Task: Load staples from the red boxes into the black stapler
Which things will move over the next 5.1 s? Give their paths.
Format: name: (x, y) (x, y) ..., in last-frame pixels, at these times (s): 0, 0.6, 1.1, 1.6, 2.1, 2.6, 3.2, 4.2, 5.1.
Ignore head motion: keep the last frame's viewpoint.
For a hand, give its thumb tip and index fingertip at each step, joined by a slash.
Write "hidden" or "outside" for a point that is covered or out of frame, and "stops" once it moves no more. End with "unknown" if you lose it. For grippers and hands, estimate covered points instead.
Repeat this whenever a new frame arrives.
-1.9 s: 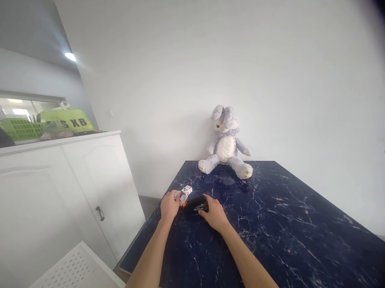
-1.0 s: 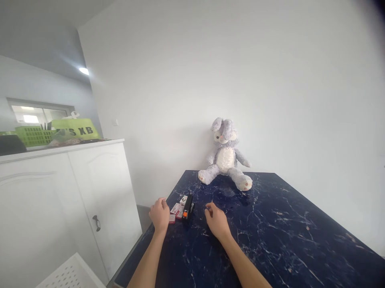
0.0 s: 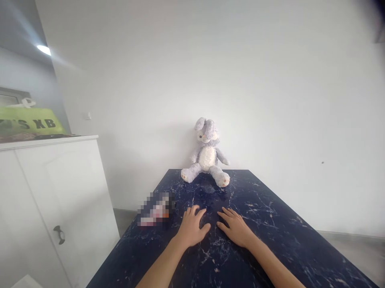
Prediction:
black stapler with orange button: (168, 208) (168, 208) (168, 208) (168, 208) (177, 207) (204, 236) (204, 236) (207, 235) (215, 228)
red and white staple box: (194, 223) (194, 223) (194, 223) (194, 223) (194, 223) (194, 223) (194, 223) (198, 223) (196, 214)
small white printed box: (167, 199) (167, 199) (167, 199) (167, 199) (167, 199) (175, 194) (200, 212) (209, 214) (209, 214)
right hand: (219, 222)/(218, 212) (218, 223)/(218, 213) (219, 224)/(219, 213) (221, 222)/(219, 213) (221, 221)/(219, 213) (221, 220)/(219, 214) (224, 218)/(218, 212) (219, 241)/(218, 234) (228, 238)/(231, 231)

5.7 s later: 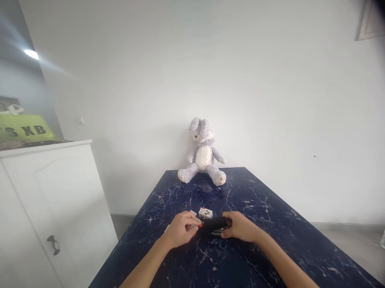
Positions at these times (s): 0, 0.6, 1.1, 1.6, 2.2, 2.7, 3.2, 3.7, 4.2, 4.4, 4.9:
red and white staple box: hidden hidden hidden hidden hidden (194, 227) (192, 225) (191, 222) (190, 220) (190, 220) (192, 201)
left hand: (197, 227)/(204, 226) (199, 226)/(202, 233) (198, 228)/(199, 237) (198, 227)/(199, 238) (197, 226)/(203, 232) (192, 223)/(194, 222) (189, 226)/(191, 221) (187, 224)/(186, 222) (188, 225)/(188, 222) (188, 225)/(189, 220) (191, 207)/(191, 199)
right hand: (225, 236)/(227, 229) (226, 237)/(226, 233) (227, 238)/(226, 233) (227, 238)/(226, 234) (229, 237)/(227, 234) (243, 238)/(239, 232) (247, 239)/(235, 226) (250, 222)/(242, 219) (247, 212)/(243, 211) (247, 212)/(244, 212) (246, 201)/(244, 200)

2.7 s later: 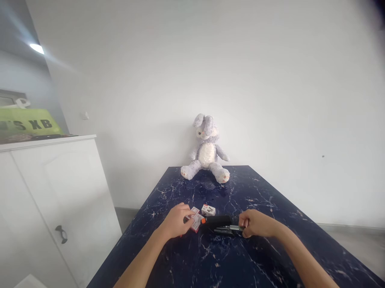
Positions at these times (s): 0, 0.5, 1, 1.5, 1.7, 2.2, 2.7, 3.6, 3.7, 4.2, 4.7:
red and white staple box: (197, 223) (195, 221) (194, 218) (193, 216) (193, 216) (196, 198) (210, 207) (212, 209) (212, 209) (204, 206) (204, 208)
left hand: (195, 219)/(197, 218) (192, 222)/(194, 217) (190, 220)/(189, 218) (191, 221)/(191, 218) (191, 221)/(192, 216) (194, 203)/(195, 195) (207, 212)/(207, 199) (206, 211)/(207, 205) (206, 211)/(207, 206) (198, 205)/(197, 202) (199, 205)/(199, 202)
right hand: (247, 235)/(243, 230) (251, 237)/(238, 224) (255, 220)/(246, 217) (251, 210)/(247, 209) (251, 210)/(248, 210) (251, 199)/(248, 198) (221, 208)/(217, 201) (221, 207)/(218, 202) (221, 207)/(218, 203) (224, 203)/(222, 200) (220, 211)/(215, 208)

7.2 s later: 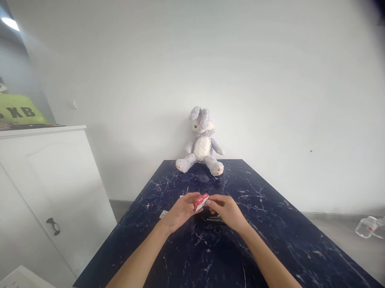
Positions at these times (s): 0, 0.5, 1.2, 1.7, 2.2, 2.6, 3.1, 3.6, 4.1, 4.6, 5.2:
black stapler with orange button: (209, 216) (209, 216) (208, 214) (201, 209) (201, 209) (201, 210) (201, 210) (202, 209) (201, 209) (205, 209) (212, 212)
red and white staple box: (201, 202) (196, 206) hidden hidden hidden hidden hidden hidden hidden hidden (187, 215)
left hand: (195, 206)/(200, 195) (197, 205)/(199, 194) (203, 218)/(204, 205) (198, 213)/(200, 204) (198, 213)/(201, 205) (196, 217)/(199, 204) (196, 217)/(199, 204) (197, 217)/(199, 208) (197, 218)/(199, 208) (208, 229)/(205, 209) (194, 228)/(195, 204)
right hand: (208, 201)/(204, 200) (208, 201)/(207, 200) (228, 202)/(228, 199) (219, 211)/(218, 209) (220, 211)/(217, 210) (228, 203)/(224, 203) (219, 222)/(215, 193) (212, 224)/(214, 193) (213, 226)/(213, 193) (216, 217)/(215, 193) (221, 218)/(213, 197)

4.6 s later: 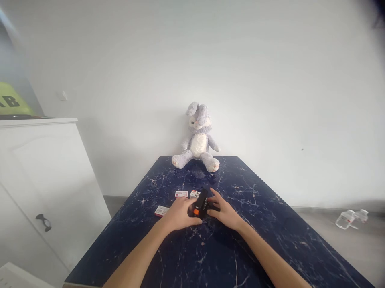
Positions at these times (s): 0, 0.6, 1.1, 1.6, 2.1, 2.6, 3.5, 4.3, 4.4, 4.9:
red and white staple box: hidden (182, 210) (198, 217) (200, 224) stops
red and white staple box: (181, 194) (181, 194) (181, 194) (181, 194) (181, 194) (184, 194) (195, 204) (198, 211) stops
red and white staple box: (161, 211) (161, 211) (161, 211) (182, 205) (198, 214) (200, 220) stops
left hand: (202, 223)/(200, 204) (189, 223)/(190, 200) (196, 231)/(196, 196) (187, 212)/(189, 205) (202, 232)/(196, 218) (188, 198)/(189, 189) (194, 214)/(195, 192) (199, 229)/(200, 198) (199, 229)/(199, 198) (192, 200)/(194, 191)
right hand: (210, 212)/(210, 189) (216, 213)/(208, 193) (216, 215)/(205, 196) (216, 214)/(204, 196) (217, 214)/(205, 196) (216, 214)/(204, 197) stops

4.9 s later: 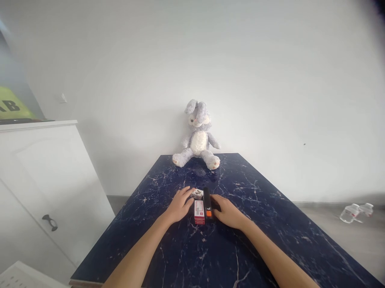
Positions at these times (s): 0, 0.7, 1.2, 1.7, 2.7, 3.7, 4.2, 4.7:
black stapler with orange button: (208, 205) (208, 205) (208, 205) (208, 205) (260, 185) (260, 189) stops
red and white staple box: (200, 222) (200, 222) (200, 222) (203, 223) (258, 199) (254, 200) stops
red and white staple box: (199, 208) (199, 208) (199, 208) (200, 208) (254, 190) stops
red and white staple box: (199, 218) (199, 218) (199, 218) (202, 219) (256, 195) stops
small white printed box: (197, 194) (198, 196) (199, 197) (199, 196) (246, 183) stops
left hand: (193, 197)/(196, 189) (195, 192)/(200, 193) (195, 194)/(199, 185) (195, 229)/(194, 186) (253, 198)/(243, 180) (195, 185)/(198, 187) (199, 181)/(198, 186) (199, 183)/(197, 190)
right hand: (218, 210)/(206, 197) (218, 210)/(206, 199) (218, 210)/(206, 199) (218, 210)/(207, 199) (273, 184)/(267, 180) (199, 187)/(199, 188) (203, 185)/(204, 192) (204, 190)/(206, 195)

